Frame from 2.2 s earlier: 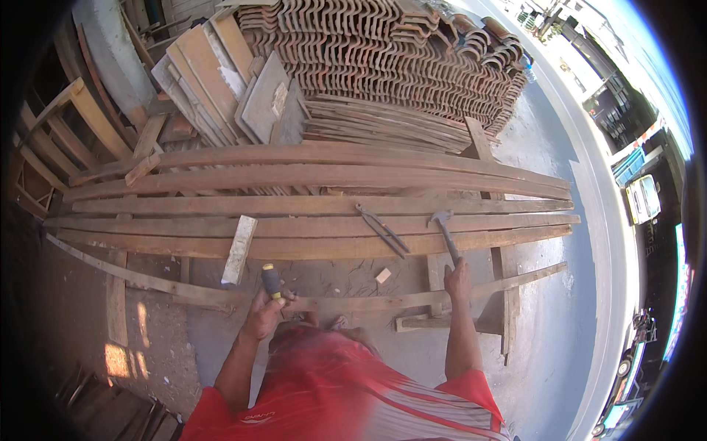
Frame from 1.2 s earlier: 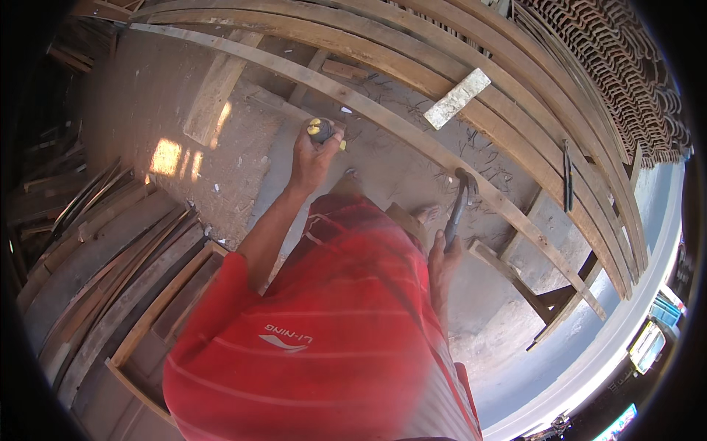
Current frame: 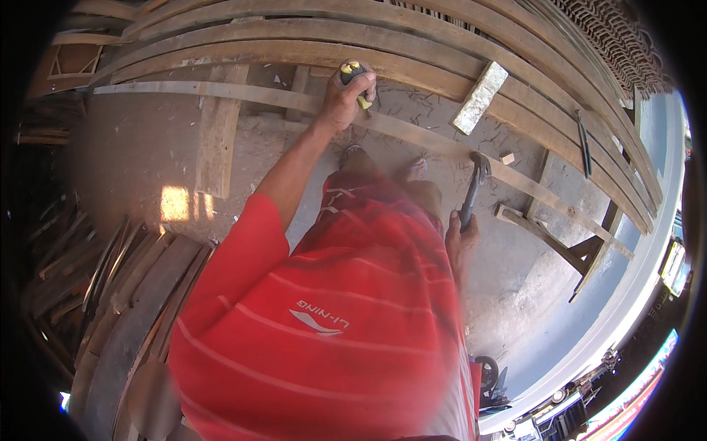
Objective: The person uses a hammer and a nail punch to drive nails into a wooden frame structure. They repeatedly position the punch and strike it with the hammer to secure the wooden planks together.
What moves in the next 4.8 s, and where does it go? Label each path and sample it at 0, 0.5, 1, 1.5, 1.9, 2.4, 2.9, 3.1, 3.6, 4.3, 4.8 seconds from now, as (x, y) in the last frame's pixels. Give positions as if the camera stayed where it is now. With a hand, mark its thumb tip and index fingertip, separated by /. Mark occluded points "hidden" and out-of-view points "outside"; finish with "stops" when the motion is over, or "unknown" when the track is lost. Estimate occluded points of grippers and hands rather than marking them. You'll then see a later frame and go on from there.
claw hammer: (471, 196) (447, 189) (438, 181) (481, 166) (457, 148) (429, 145) (420, 182) (418, 182) (419, 180) (435, 181) (434, 178)
black and yellow handled punch: (355, 78) (367, 82) (368, 83) (381, 98) (388, 107) (390, 101) (374, 103) (372, 99) (386, 97) (363, 84) (379, 98)
left hand: (370, 78)/(368, 77) (388, 91)/(380, 89) (390, 94)/(383, 90) (393, 116)/(392, 107) (397, 126)/(401, 109) (394, 130)/(410, 101) (382, 109)/(395, 99) (386, 98)/(387, 106) (405, 106)/(397, 111) (382, 77)/(380, 87) (398, 116)/(393, 111)
right hand: (455, 212)/(458, 217) (430, 204)/(434, 210) (418, 200)/(421, 207) (421, 193)/(442, 188) (418, 180)/(434, 185) (395, 183)/(407, 187) (404, 203)/(411, 204) (401, 205)/(407, 204) (403, 206)/(412, 203) (417, 203)/(428, 199) (411, 208)/(424, 201)

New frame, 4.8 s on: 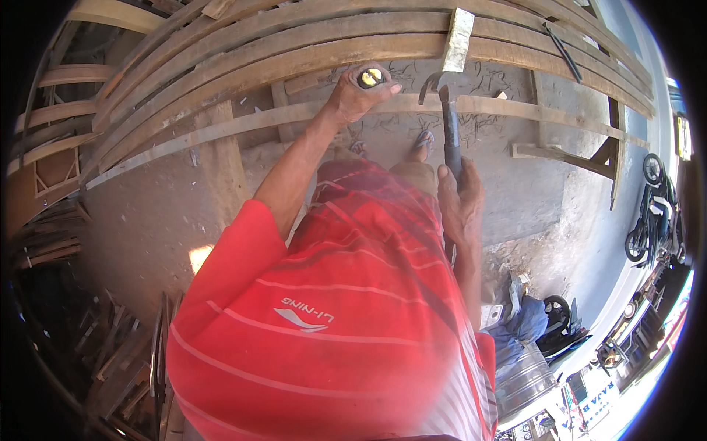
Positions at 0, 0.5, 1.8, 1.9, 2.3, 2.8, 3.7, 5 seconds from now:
claw hammer: (452, 135) (424, 127) (478, 132) (482, 137) (492, 123) (532, 61) (536, 85) (536, 85)
black and yellow handled punch: (371, 78) (381, 85) (378, 88) (377, 84) (413, 108) (353, 86) (372, 83) (339, 120)
long metal pincers: (563, 52) (563, 52) (563, 52) (563, 52) (563, 52) (563, 52) (557, 57) (388, 114)
left hand: (396, 88)/(389, 86) (402, 100)/(394, 91) (399, 105)/(398, 94) (398, 91)/(398, 89) (428, 109)/(413, 112) (362, 80)/(359, 80) (385, 76)/(382, 78) (363, 109)/(363, 113)
right hand: (445, 168)/(453, 158) (432, 159)/(449, 153) (470, 151)/(478, 155) (469, 157)/(475, 165) (478, 143)/(482, 148) (518, 83)/(525, 79) (547, 74)/(552, 68) (443, 127)/(444, 119)

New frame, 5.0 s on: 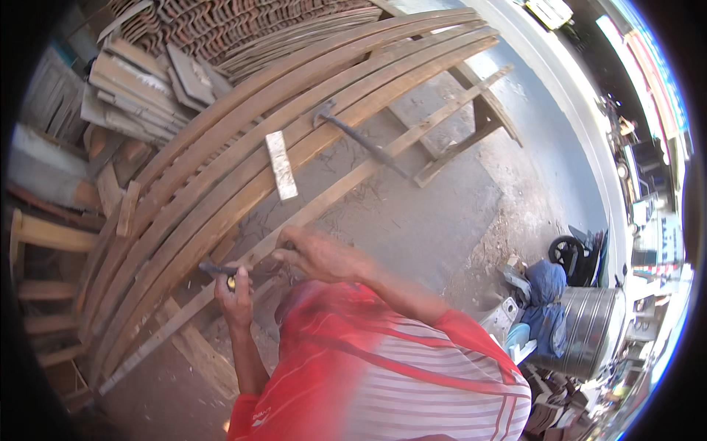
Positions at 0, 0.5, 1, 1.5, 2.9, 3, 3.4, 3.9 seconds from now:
black and yellow handled punch: (231, 283) (224, 263) (221, 267) (229, 263) hidden hidden (242, 309) (229, 306)
long metal pincers: (249, 268) (249, 246) (240, 257) (228, 248) (201, 249) (199, 249) (223, 245) (260, 232)
long thin wooden slat: (326, 200) (326, 200) (326, 200) (326, 200) (290, 212) (293, 213) (289, 226) (287, 240)
left hand: (240, 268)/(244, 269) (230, 247)/(230, 245) (225, 254)/(223, 253) (234, 253)/(227, 248) (213, 275)/(220, 275) (213, 274)/(221, 273) (200, 284)/(209, 282) (199, 294)/(213, 291)
right hand: (280, 256)/(285, 246) (275, 219)/(278, 215) (247, 234)/(256, 227) (225, 250)/(221, 241) (159, 252)/(182, 252) (163, 248)/(186, 244) (208, 218)/(212, 212) (282, 144)/(265, 165)

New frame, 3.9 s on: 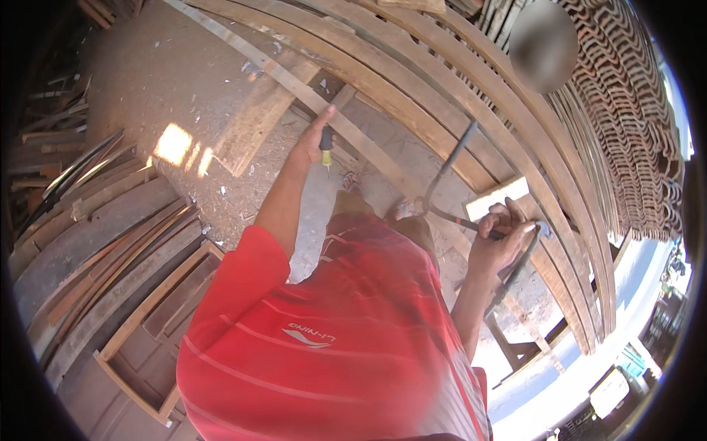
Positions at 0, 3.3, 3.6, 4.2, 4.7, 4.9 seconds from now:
claw hammer: (514, 273) (514, 273) (514, 273) (543, 218) (358, 185) (322, 165)
black and yellow handled punch: (326, 144) (304, 173) (331, 199) (328, 242) (264, 229) (241, 235)
long metal pincers: (442, 201) (522, 143) stops
long thin wooden slat: (398, 176) (428, 263) (424, 254) (354, 159) stops
left hand: (333, 108)/(338, 120) (312, 139)/(315, 153) (341, 163)/(344, 175) (332, 218)/(335, 220) (263, 207)/(267, 210) (240, 212)/(246, 214)
right hand: (535, 226)/(508, 197) (433, 266)/(435, 250) (462, 275)/(469, 264) (530, 226)/(533, 230) (356, 218)/(367, 212) (315, 203)/(329, 196)

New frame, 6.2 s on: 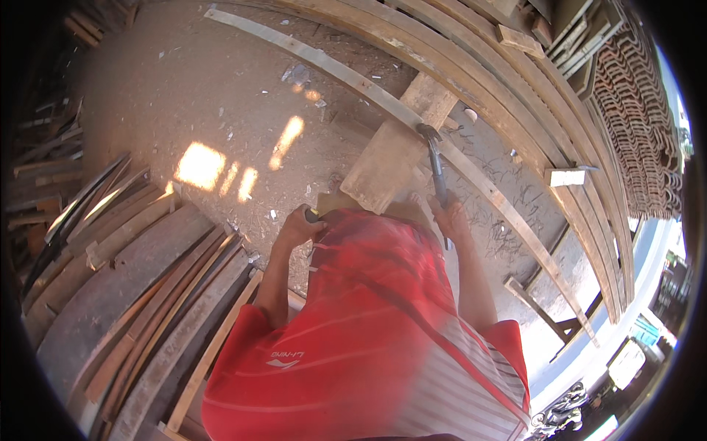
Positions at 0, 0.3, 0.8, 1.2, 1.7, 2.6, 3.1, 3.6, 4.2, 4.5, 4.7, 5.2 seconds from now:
claw hammer: (437, 176) (435, 182) (418, 173) (416, 172) (410, 179) (410, 172) (384, 185) (400, 185) (402, 177) (408, 180) (407, 165) (387, 97)
black and yellow handled punch: (313, 215) (299, 155) (316, 86) (352, 36) (384, 54) (374, 48) (373, 47) (377, 47) (382, 53) (381, 52) (383, 57) (380, 64)
left hand: (322, 224)/(308, 210) (308, 165)/(298, 147) (333, 94)/(318, 82) (365, 39)/(364, 33) (396, 60)/(394, 57) (388, 45)/(389, 56) (384, 45)/(387, 52) (391, 42)/(392, 50) (395, 53)/(389, 63) (393, 53)/(387, 63) (393, 62)/(391, 71) (391, 78)/(392, 74)
right hand: (432, 196)/(439, 200) (420, 202)/(427, 212) (404, 197)/(411, 209) (395, 190)/(397, 205) (378, 187)/(379, 203) (381, 188)/(380, 206) (359, 199)/(360, 211) (371, 196)/(372, 212) (373, 194)/(371, 213) (378, 192)/(375, 210) (383, 181)/(379, 200) (377, 122)/(391, 139)

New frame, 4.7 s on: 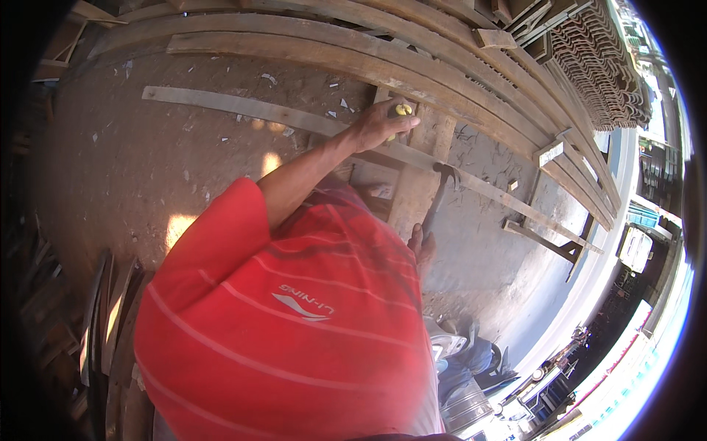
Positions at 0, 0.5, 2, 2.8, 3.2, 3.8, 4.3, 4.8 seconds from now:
claw hammer: (435, 205) (429, 173) (546, 265) (519, 186) (420, 197) (412, 226) (399, 224) (403, 220)
black and yellow handled punch: (400, 115) (398, 123) (408, 132) (409, 136) (404, 137) (396, 138) (400, 140) (399, 143)
left hand: (417, 124)/(408, 126) (416, 139)/(412, 131) (417, 154)/(415, 143) (413, 154)/(414, 142) (413, 174)/(417, 158) (403, 161)/(407, 146) (420, 146)/(421, 140) (420, 143)/(414, 137)
right hand: (420, 225)/(416, 237) (426, 199)/(439, 208) (479, 223)/(484, 225) (494, 212)/(494, 219) (416, 219)/(427, 224) (400, 244)/(399, 250) (389, 241)/(391, 244) (393, 235)/(390, 241)

